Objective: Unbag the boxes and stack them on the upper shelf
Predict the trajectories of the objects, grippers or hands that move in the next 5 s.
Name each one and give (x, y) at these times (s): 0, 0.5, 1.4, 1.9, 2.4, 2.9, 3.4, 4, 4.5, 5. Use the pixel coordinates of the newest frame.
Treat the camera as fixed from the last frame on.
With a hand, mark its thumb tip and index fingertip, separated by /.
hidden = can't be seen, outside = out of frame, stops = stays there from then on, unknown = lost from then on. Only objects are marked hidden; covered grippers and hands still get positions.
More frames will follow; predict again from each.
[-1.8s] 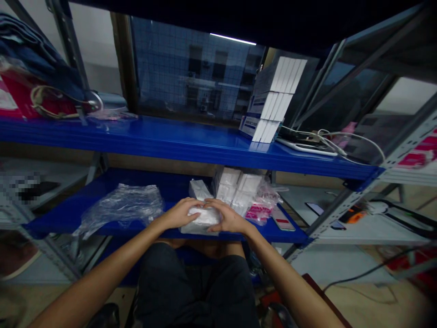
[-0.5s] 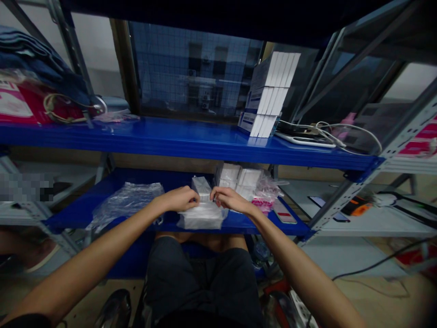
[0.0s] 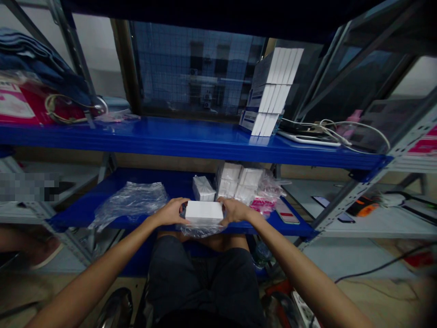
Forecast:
bundle of white boxes: (204, 214) (202, 213) (262, 109) (235, 120) (237, 120) (242, 122) stops
clear plastic bag: (202, 229) (204, 230) (199, 220) (199, 220) (199, 220) (199, 220) (182, 183) (171, 215) (171, 219) (134, 195)
left hand: (191, 226)/(192, 205) (193, 226)/(196, 201) (232, 146)/(236, 111) (236, 133)/(235, 109) (238, 126)/(241, 112) (183, 197)/(183, 195) (155, 177)/(157, 164) (162, 196)/(160, 194) (168, 199)/(169, 200) (127, 171)/(127, 164)
right hand: (223, 228)/(217, 208) (216, 226)/(207, 202) (272, 122)/(304, 92) (234, 117)/(240, 111) (240, 117)/(235, 106) (217, 198)/(221, 195) (215, 184)/(207, 176) (188, 207)/(188, 202) (188, 226)/(190, 210) (152, 197)/(151, 185)

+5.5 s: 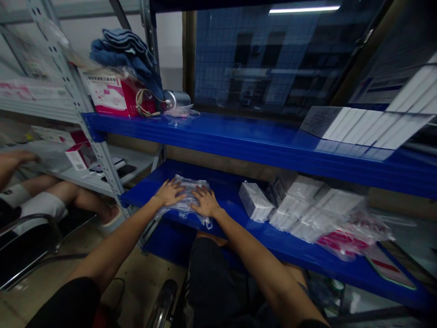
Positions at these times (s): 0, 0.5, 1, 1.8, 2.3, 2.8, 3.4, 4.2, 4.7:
bundle of white boxes: (256, 201) (259, 201) (250, 219) (261, 232) (265, 227) (264, 228) (261, 224) (256, 217) (392, 134)
clear plastic bag: (256, 201) (259, 201) (251, 219) (262, 233) (268, 229) (267, 234) (263, 238) (273, 242) outside
left hand: (185, 195)/(187, 188) (194, 185)/(197, 182) (246, 205)/(255, 202) (267, 221)/(268, 220) (254, 198)/(249, 205) (248, 223)/(251, 216) (242, 231)/(246, 209) (248, 232)/(242, 191) (308, 225)/(339, 220)
right hand: (189, 204)/(192, 190) (228, 189)/(231, 181) (252, 228)/(248, 204) (274, 226)/(270, 219) (299, 224)/(290, 223) (276, 222)/(270, 220) (289, 250)/(286, 228) (264, 231)/(260, 206) (381, 191)/outside

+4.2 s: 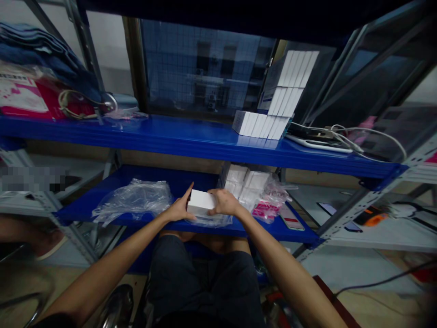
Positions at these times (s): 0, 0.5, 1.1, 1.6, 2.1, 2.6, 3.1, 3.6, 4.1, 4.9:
bundle of white boxes: (202, 203) (219, 132) (233, 122) (257, 98) stops
clear plastic bag: (212, 220) (214, 211) (214, 211) (214, 211) (214, 211) (214, 211) (201, 207) (194, 199) (194, 221) (143, 187)
left hand: (196, 218)/(193, 184) (216, 196)/(222, 186) (231, 139)/(228, 120) unknown
right hand: (208, 214)/(207, 194) (228, 163)/(248, 114) (234, 117)/(242, 107) (246, 86)/(259, 81) (248, 89)/(254, 84) (247, 102)/(246, 95) (223, 211)/(220, 200) (221, 225)/(210, 216) (208, 208)/(205, 206) (164, 180)/(162, 167)

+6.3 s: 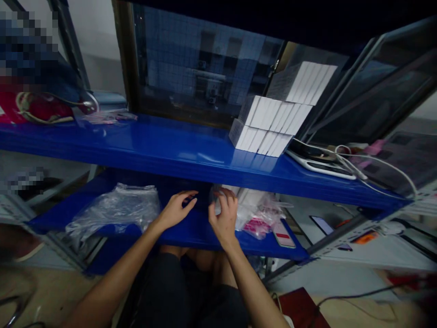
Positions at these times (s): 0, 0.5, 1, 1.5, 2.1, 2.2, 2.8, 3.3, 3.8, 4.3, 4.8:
bundle of white boxes: (224, 193) (225, 192) (199, 197) (193, 224) (196, 226) (198, 226) (194, 224) (193, 224) (194, 225) (195, 221) (215, 208)
clear plastic bag: (224, 193) (225, 192) (199, 197) (193, 224) (196, 226) (198, 225) (199, 224) (192, 229) (191, 237) (196, 239) (195, 229)
left hand: (197, 199)/(199, 192) (210, 184)/(216, 186) (180, 189)/(186, 185) (184, 220)/(175, 218) (190, 223)/(190, 221) (188, 219)/(187, 219) (179, 205)/(178, 207) (176, 232)/(185, 223) (176, 236)/(178, 213) (183, 236)/(179, 198) unknown
right hand: (213, 203)/(211, 192) (215, 183)/(217, 182) (205, 206)/(207, 196) (201, 235)/(203, 221) (204, 221)/(203, 221) (210, 217)/(209, 218) (227, 214)/(223, 209) (208, 226)/(204, 225) (211, 244)/(209, 218) (206, 232)/(202, 209) (235, 223)/(248, 188)

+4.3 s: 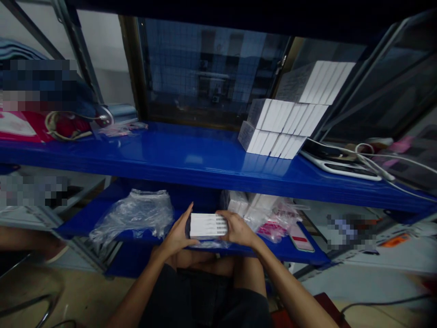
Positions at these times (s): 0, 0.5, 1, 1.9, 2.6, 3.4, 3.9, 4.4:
bundle of white boxes: (208, 225) (230, 215) (266, 79) (276, 88) (287, 80) stops
clear plastic bag: (210, 243) (210, 235) (209, 224) (209, 224) (209, 224) (197, 216) (199, 229) (201, 224)
right hand: (220, 237)/(215, 213) (253, 232)/(265, 196) (293, 56)/(305, 44) (283, 68)/(293, 66) (242, 213)/(242, 220) (229, 245)/(216, 226) (208, 232)/(208, 221) (210, 236)/(206, 222)

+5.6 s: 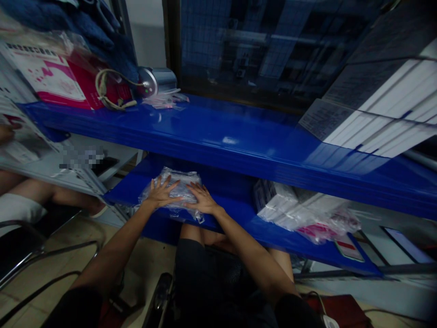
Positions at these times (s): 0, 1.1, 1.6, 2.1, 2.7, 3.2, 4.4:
bundle of white boxes: (279, 197) (277, 199) (248, 212) (250, 212) (243, 210) (245, 212) (285, 212)
clear plastic bag: (279, 197) (278, 199) (249, 212) (251, 217) (245, 220) (247, 224) (306, 260)
left hand: (181, 198)/(179, 181) (248, 196)/(251, 184) (241, 217)/(243, 210) (246, 217)/(235, 222) (225, 214)/(231, 194) (229, 214)/(231, 193) unknown
right hand: (185, 205)/(188, 186) (267, 196)/(265, 185) (261, 229)/(257, 219) (251, 234)/(246, 223) (261, 227)/(260, 201) (266, 231)/(266, 212) (302, 244)/(347, 219)

